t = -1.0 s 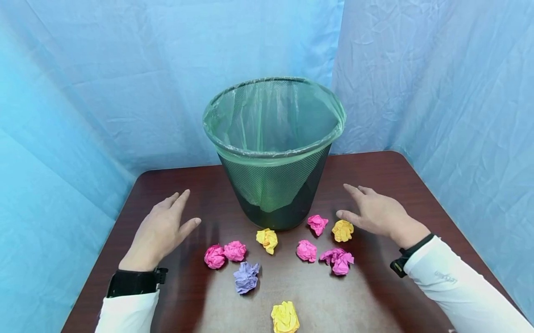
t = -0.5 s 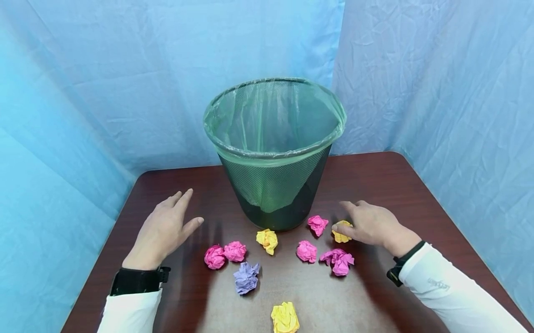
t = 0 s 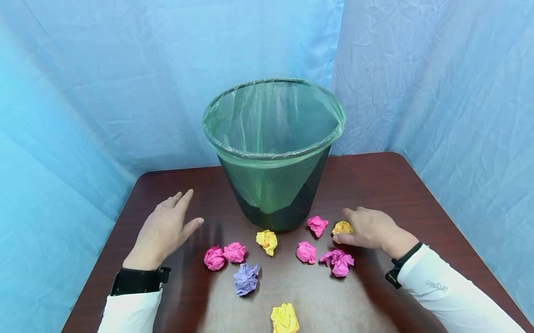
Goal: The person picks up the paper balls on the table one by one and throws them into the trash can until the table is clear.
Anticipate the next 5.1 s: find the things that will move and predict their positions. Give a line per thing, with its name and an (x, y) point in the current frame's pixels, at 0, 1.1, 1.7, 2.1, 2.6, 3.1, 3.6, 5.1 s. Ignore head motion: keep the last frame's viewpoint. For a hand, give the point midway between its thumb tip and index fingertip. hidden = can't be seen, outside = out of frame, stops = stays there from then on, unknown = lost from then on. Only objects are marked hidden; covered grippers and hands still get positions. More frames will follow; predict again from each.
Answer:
yellow crumpled paper ball: (343, 230) (342, 233) (345, 221) (350, 210) (356, 191) (360, 176) (363, 162) (371, 120)
left hand: (198, 206) (198, 205) (199, 203) (200, 201) (201, 198) (204, 196) (206, 195) (216, 181)
right hand: (340, 229) (342, 234) (346, 224) (349, 212) (355, 193) (359, 178) (362, 164) (371, 121)

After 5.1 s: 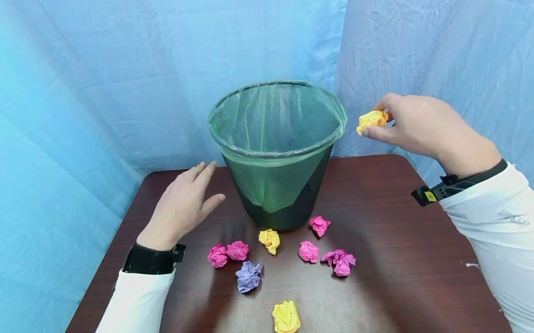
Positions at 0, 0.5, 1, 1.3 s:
yellow crumpled paper ball: (372, 121) (370, 106) (358, 95) (342, 97)
right hand: (372, 122) (371, 109) (360, 97) (343, 99)

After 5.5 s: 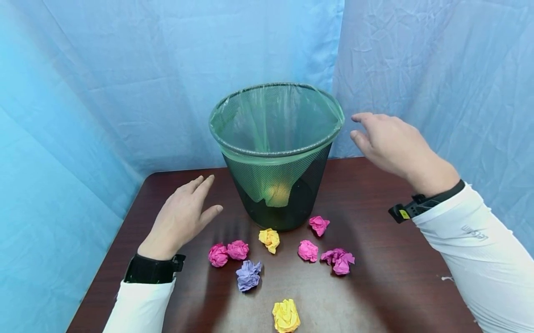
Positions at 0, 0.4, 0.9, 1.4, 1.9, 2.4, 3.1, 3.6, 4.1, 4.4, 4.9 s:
right hand: (353, 126) (351, 130) (349, 138) (349, 146) (348, 152) (349, 157) (347, 161) (346, 166) unknown

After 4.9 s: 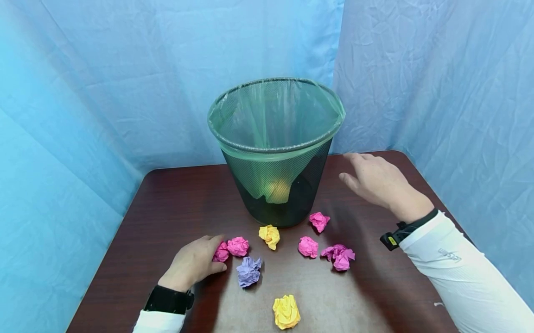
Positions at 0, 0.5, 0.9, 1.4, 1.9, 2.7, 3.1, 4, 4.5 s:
pink crumpled paper ball: (220, 252) (221, 251) (215, 244) (206, 231) (198, 215) (176, 170) (176, 147) (192, 122) (208, 114)
left hand: (227, 251) (226, 252) (221, 244) (214, 231) (204, 213) (186, 168) (186, 145) (201, 122) (217, 115)

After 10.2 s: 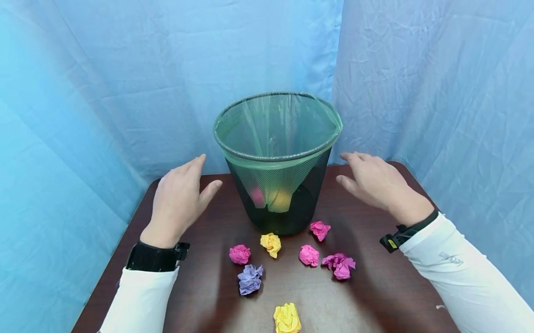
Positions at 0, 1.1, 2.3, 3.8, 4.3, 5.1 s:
left hand: (214, 170) (220, 188) (227, 200) (237, 212) stops
right hand: (341, 167) (338, 181) (335, 192) (326, 210) (320, 216) (308, 231)

